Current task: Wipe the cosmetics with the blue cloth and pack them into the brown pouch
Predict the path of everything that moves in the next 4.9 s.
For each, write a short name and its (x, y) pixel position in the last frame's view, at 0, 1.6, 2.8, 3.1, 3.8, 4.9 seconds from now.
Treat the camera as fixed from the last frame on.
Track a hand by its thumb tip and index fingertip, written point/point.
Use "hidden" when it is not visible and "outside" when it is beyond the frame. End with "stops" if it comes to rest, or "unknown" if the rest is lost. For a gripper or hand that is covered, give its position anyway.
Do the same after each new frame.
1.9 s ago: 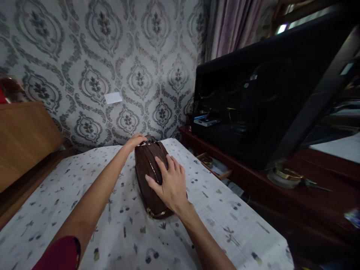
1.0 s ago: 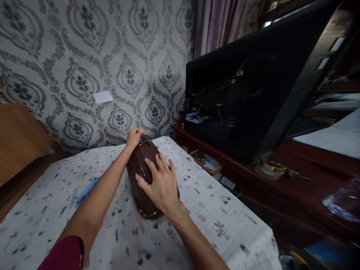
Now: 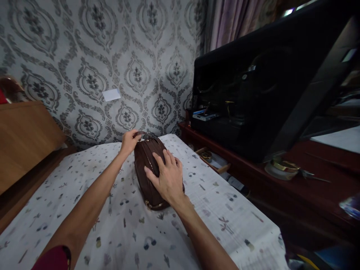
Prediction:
left hand: (141, 136)/(141, 138) (142, 139)/(139, 142) (157, 135)/(154, 141) (159, 138)/(157, 144) (142, 147)/(143, 149) (161, 142)/(157, 150)
right hand: (147, 166)/(154, 154) (152, 169)/(159, 156) (156, 174)/(162, 160) (156, 174)/(162, 160) (158, 175)/(165, 160) (167, 178)/(173, 163)

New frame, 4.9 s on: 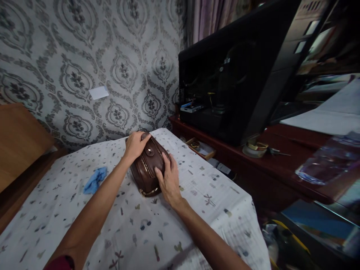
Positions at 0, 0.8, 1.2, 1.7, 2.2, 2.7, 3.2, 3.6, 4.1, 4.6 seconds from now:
left hand: (150, 135)/(147, 143) (137, 143)/(135, 145) (136, 145)/(135, 150) (150, 145)/(150, 139) (155, 137)/(150, 144) (154, 143)/(151, 142) (142, 148)/(138, 154) (151, 153)/(150, 150) (160, 145)/(157, 152) (148, 156)/(150, 151)
right hand: (157, 167)/(162, 153) (157, 168)/(161, 156) (155, 170)/(160, 157) (159, 168)/(162, 160) (158, 170)/(159, 164) (157, 170)/(162, 159) (151, 172)/(159, 156) (160, 167)/(169, 153) (158, 165)/(168, 154) (156, 166)/(168, 153)

